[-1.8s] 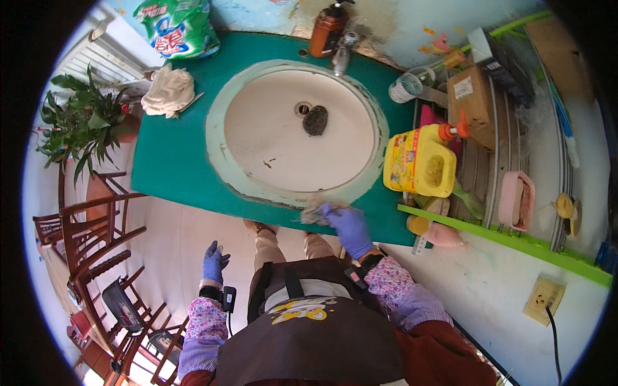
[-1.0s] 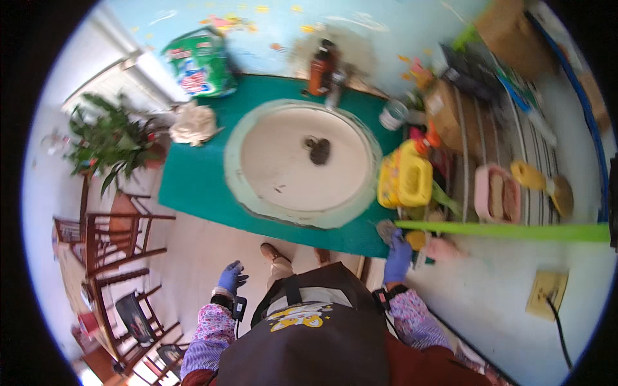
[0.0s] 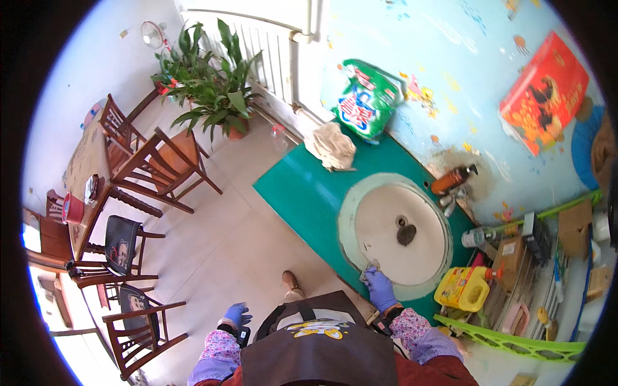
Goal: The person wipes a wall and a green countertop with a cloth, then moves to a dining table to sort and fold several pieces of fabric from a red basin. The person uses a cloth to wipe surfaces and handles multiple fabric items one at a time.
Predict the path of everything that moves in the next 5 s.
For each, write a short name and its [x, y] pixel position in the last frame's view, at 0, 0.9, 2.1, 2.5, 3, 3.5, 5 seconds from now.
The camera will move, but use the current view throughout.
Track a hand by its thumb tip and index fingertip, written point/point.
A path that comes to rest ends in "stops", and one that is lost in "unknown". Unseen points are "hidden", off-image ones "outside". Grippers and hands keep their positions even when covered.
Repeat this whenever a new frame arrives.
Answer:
gray wiping rag: [369, 271] hidden hidden hidden hidden hidden [352, 182]
left hand: [244, 304]/[244, 303] [216, 305]/[220, 303] [219, 298]/[216, 295] [252, 325]/[252, 324] [243, 323]/[240, 322] [243, 321]/[240, 322] [228, 323]/[227, 324]
right hand: [368, 281]/[365, 276] [349, 178]/[349, 176] [245, 177]/[241, 166] [216, 194]/[210, 185] [215, 196]/[210, 187] [270, 178]/[269, 167] [343, 185]/[347, 180]

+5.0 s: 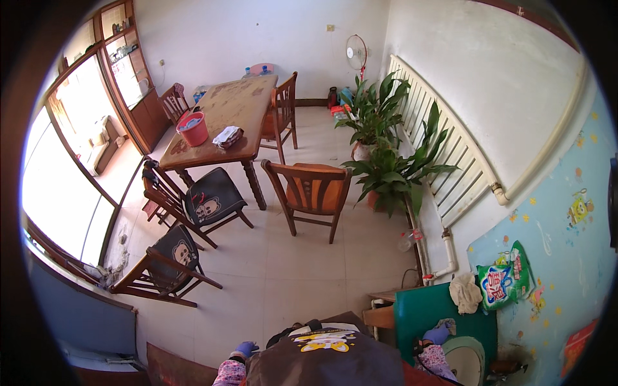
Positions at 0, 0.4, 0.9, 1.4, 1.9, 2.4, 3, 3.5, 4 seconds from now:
gray wiping rag: [446, 326] [448, 327] [448, 326] [448, 325] [444, 323] [434, 325] [381, 276] [363, 277] [321, 254]
left hand: [261, 350]/[257, 348] [262, 355]/[255, 350] [261, 356]/[259, 348] [258, 345]/[261, 345] [252, 342]/[256, 343] [254, 337]/[256, 338] [337, 268]/[340, 264] [353, 268]/[354, 270] [319, 251]/[334, 248]
right hand: [440, 324]/[444, 321] [437, 327]/[443, 323] [437, 327]/[443, 323] [435, 325]/[439, 322] [434, 326]/[437, 323] [423, 327]/[427, 323] [407, 283]/[397, 267] [401, 286]/[402, 276] [414, 290]/[411, 281]

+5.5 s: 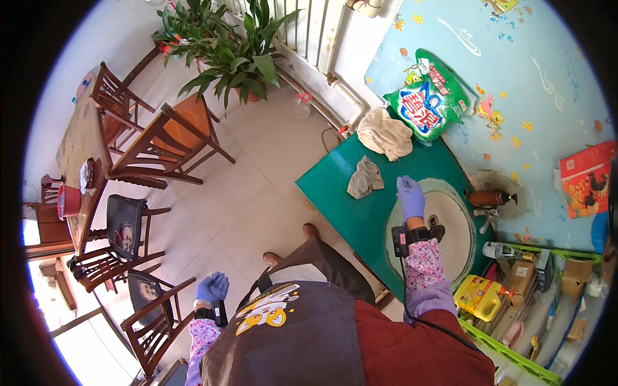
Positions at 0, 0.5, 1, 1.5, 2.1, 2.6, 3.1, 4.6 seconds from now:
left hand: [207, 274]/[215, 272] [215, 285]/[222, 281] [220, 303]/[227, 299] [233, 315]/[239, 308] [243, 328]/[247, 320] [239, 326]/[242, 319] [166, 301]/[170, 295] [71, 215]/[74, 214]
right hand: [397, 181]/[403, 178] [356, 186]/[361, 168] [346, 134]/[352, 118] unknown

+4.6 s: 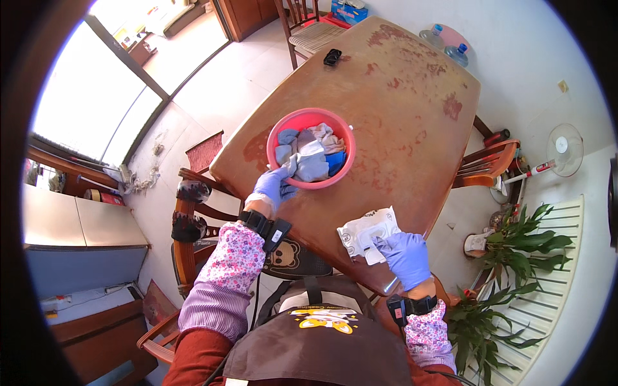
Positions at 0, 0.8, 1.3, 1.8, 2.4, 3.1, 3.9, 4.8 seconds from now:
red plastic basin: [311, 149] [301, 196] [301, 205] stops
bundle of blue and gray cloths: [309, 152] [298, 200] [298, 200] [273, 175] [269, 139] [273, 138] [272, 130] [268, 132]
beige cloth: hidden hidden hidden hidden hidden [328, 193] [328, 198] [355, 192]
left hand: [285, 164]/[289, 170] [297, 222]/[284, 177] [306, 202]/[308, 195] [240, 163]/[239, 142] [214, 127]/[238, 110] [223, 122]/[239, 103] [216, 120]/[235, 100] [211, 122]/[230, 104]
right hand: [378, 241]/[386, 245] [380, 234]/[394, 240] [377, 241]/[389, 247] [378, 238]/[392, 249] [327, 233]/[334, 225] [293, 195]/[291, 179] [316, 198]/[311, 183] [357, 176]/[342, 168]

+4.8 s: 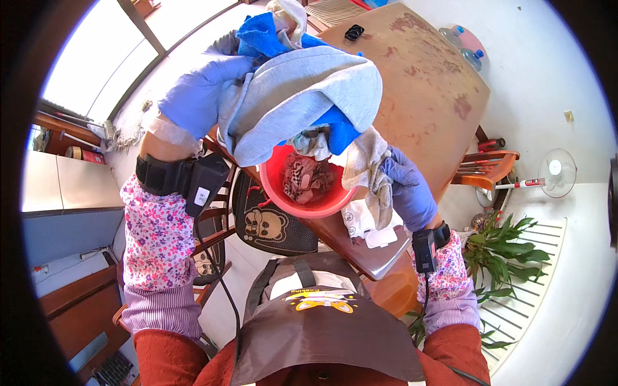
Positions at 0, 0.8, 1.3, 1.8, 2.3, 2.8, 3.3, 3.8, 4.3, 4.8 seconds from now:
bundle of blue and gray cloths: [299, 92] [314, 95] [310, 92] [304, 96] [256, 102] [273, 96] [309, 131] [312, 143] [315, 147] [315, 147]
beige cloth: [370, 172] [415, 159] [424, 159] [387, 160] stops
black-and-white patterned cloth: [297, 178] [297, 178] [297, 178] [319, 164] [346, 148] [379, 129] [456, 158] [457, 162] [456, 162] [430, 178]
gray square cloth: hidden hidden hidden hidden hidden [357, 173] [402, 183] [403, 174] [399, 177] [369, 132]
small white cloth: hidden hidden hidden hidden hidden [371, 155] [439, 165] [440, 161] [433, 161] [460, 154]
left hand: [246, 63]/[272, 48] [253, 65]/[283, 58] [249, 59]/[279, 51] [244, 70]/[270, 56] [212, 80]/[235, 64] [213, 78]/[233, 61] [278, 108]/[290, 91] [305, 163]/[311, 162] [387, 168]/[390, 168] [300, 122]/[306, 110]
right hand: [387, 158]/[367, 146] [440, 152]/[436, 136] [458, 151]/[458, 130] [302, 194]/[284, 169] [295, 176]/[284, 159] [364, 139]/[355, 115] [427, 170]/[429, 150] [422, 170]/[429, 154] [425, 162]/[428, 147] [446, 164]/[439, 143]

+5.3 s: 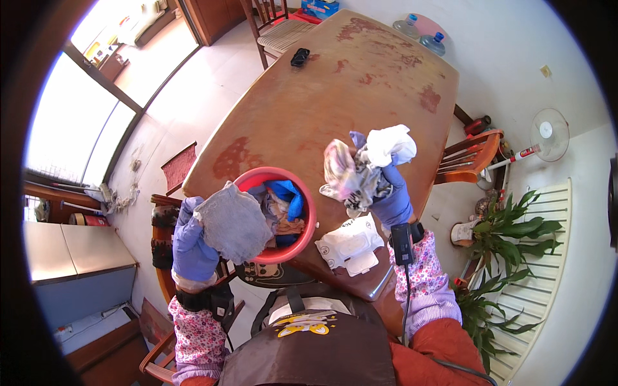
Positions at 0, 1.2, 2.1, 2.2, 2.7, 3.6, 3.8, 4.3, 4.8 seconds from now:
beige cloth: [342, 190] [342, 190] [342, 190] [342, 190] [343, 186] [358, 196] [348, 192] [277, 210] hidden
black-and-white patterned cloth: [365, 189] [323, 158] [370, 128] [369, 133] [361, 190] [403, 194] [395, 189] [340, 201] [262, 238]
gray square cloth: [233, 223] [281, 224] stops
pink-and-cream cloth: [339, 166] [266, 138] stops
small white cloth: [390, 146] [305, 165] [226, 236] [225, 239] [223, 247] [229, 247] [224, 249] [213, 256] [214, 256]
left hand: [197, 218]/[198, 203] [311, 173]/[293, 136] [220, 218]/[238, 217] [217, 223]/[235, 221] [215, 233]/[231, 230] [221, 234]/[234, 227] [215, 237]/[227, 231] [202, 242]/[218, 232] [203, 246]/[217, 237]
right hand: [377, 163]/[363, 146] [312, 182]/[313, 156] [359, 132]/[363, 126] [361, 137]/[365, 131] [358, 196]/[361, 187] [403, 203]/[391, 178] [398, 198]/[383, 172] [334, 226]/[320, 182] [279, 244]/[255, 219]

